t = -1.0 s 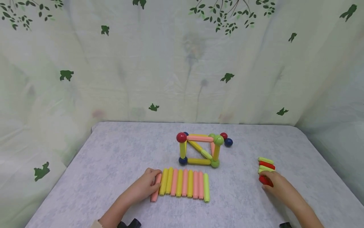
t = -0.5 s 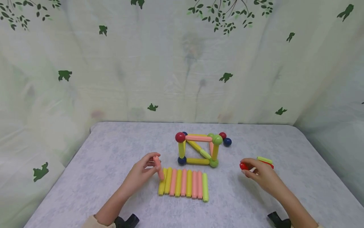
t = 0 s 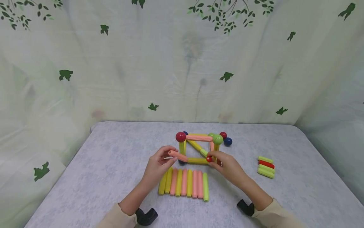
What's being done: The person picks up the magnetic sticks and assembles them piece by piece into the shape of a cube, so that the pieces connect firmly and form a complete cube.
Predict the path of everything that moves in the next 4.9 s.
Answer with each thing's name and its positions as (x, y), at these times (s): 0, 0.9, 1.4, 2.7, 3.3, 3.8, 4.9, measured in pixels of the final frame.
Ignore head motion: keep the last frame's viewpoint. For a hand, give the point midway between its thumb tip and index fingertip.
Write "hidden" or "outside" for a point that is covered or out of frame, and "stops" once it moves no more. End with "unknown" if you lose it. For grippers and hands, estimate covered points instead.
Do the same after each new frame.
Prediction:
long pink stick: (178, 156) (196, 156) (191, 157) (189, 167) (191, 160) (193, 155) (196, 148)
left hand: (171, 154) (189, 155) (178, 135) (176, 169) (178, 158) (181, 152) (182, 139)
right hand: (202, 161) (196, 159) (194, 156) (196, 160) (197, 159) (195, 159) (194, 153)

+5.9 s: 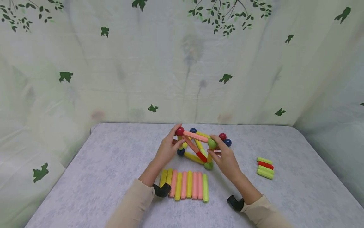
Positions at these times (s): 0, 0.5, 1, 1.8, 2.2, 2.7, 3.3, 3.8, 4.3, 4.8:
long pink stick: (192, 145) (188, 140) (186, 137) hidden hidden hidden hidden hidden hidden hidden
long lime green stick: (205, 188) (205, 188) (205, 188) (205, 188) (205, 188) (206, 189) (211, 158) (206, 143) stops
left hand: (178, 132) (172, 125) (202, 144) (186, 140) (185, 141) (185, 141) (185, 140) (186, 141) (193, 142) (192, 141)
right hand: (203, 144) (199, 143) (211, 148) (210, 159) (208, 161) (201, 190) (204, 160) (200, 143) (206, 143) (219, 143)

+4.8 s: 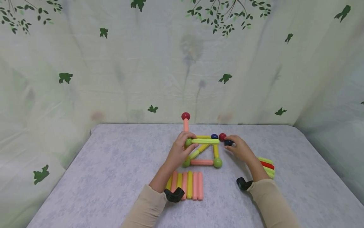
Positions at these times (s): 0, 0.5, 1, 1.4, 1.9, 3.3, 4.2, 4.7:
long pink stick: (200, 186) (200, 186) (200, 186) (200, 186) (205, 189) (221, 152) stops
short lime green stick: (270, 175) (270, 175) (270, 175) (270, 175) (270, 175) (270, 175) (263, 173) (263, 173)
left hand: (192, 142) (192, 141) (192, 141) (192, 141) (191, 141) (183, 138) (161, 179) (161, 168)
right hand: (220, 143) (222, 138) (222, 141) (204, 168) (195, 183) (223, 150) (257, 172) (258, 175)

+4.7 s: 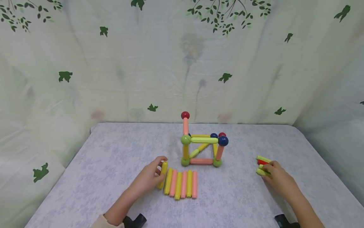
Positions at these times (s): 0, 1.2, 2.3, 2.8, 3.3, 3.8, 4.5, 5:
magnetic cube frame: (200, 148) (200, 148) (200, 148) (200, 148) (201, 147) (201, 147) (201, 143) (201, 137)
long lime green stick: (205, 140) (205, 140) (205, 140) (205, 140) (205, 140) (205, 140) (202, 136) (195, 129)
blue magnetic ball: (224, 141) (224, 141) (224, 141) (224, 141) (224, 141) (224, 141) (221, 138) (208, 139)
long pink stick: (220, 153) (220, 153) (220, 153) (220, 153) (220, 153) (220, 153) (218, 152) (206, 153)
long yellow stick: (163, 175) (198, 156) (199, 160) (200, 156) (199, 150) (200, 149) (198, 146) (191, 137)
short lime green stick: (262, 172) (212, 159) (212, 160) (212, 159) (211, 156) (212, 156) (211, 156) (199, 151)
left hand: (161, 167) (189, 156) (198, 159) (192, 154) (185, 143) (186, 141) (183, 135) (177, 123)
right hand: (257, 174) (202, 160) (200, 161) (197, 159) (197, 154) (198, 151) (211, 141) (199, 140)

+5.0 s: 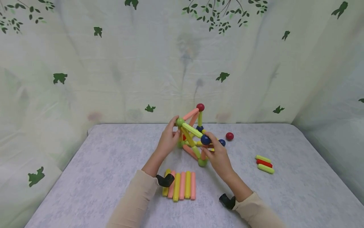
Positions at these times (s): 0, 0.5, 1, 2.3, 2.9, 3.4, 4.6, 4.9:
long pink stick: (193, 120) (202, 120) (202, 120) (202, 123) stops
short red stick: (185, 136) (189, 132) (194, 128) (190, 131) stops
long lime green stick: (192, 130) (189, 127) (188, 125) (183, 125) stops
blue magnetic ball: (206, 139) (194, 140) (194, 140) (182, 140) stops
long pink stick: (204, 154) (198, 154) (193, 154) (183, 155) stops
long pink stick: (193, 186) (193, 186) (193, 186) (193, 187) (202, 164) (200, 141) stops
left hand: (174, 123) (175, 118) (193, 139) (180, 139) (179, 139) (180, 139) (187, 141) (187, 141)
right hand: (197, 141) (187, 141) (211, 147) (188, 187) (195, 165) (194, 142) (223, 134) (226, 138)

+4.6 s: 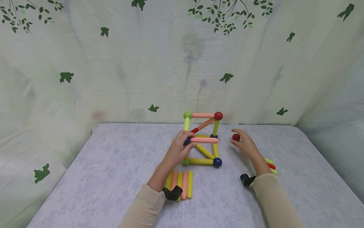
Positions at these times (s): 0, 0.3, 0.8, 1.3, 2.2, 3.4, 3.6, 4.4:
red magnetic ball: (236, 137) (237, 139) (229, 137) (223, 140) stops
long yellow stick: (189, 184) (189, 184) (189, 184) (189, 184) (189, 184) (222, 154) (222, 152) (219, 153)
left hand: (191, 141) (191, 141) (190, 141) (190, 140) (190, 140) (190, 140) (190, 140) (183, 140)
right hand: (226, 135) (229, 138) (222, 135) (216, 139) (187, 176) (215, 152) (215, 150) (222, 147)

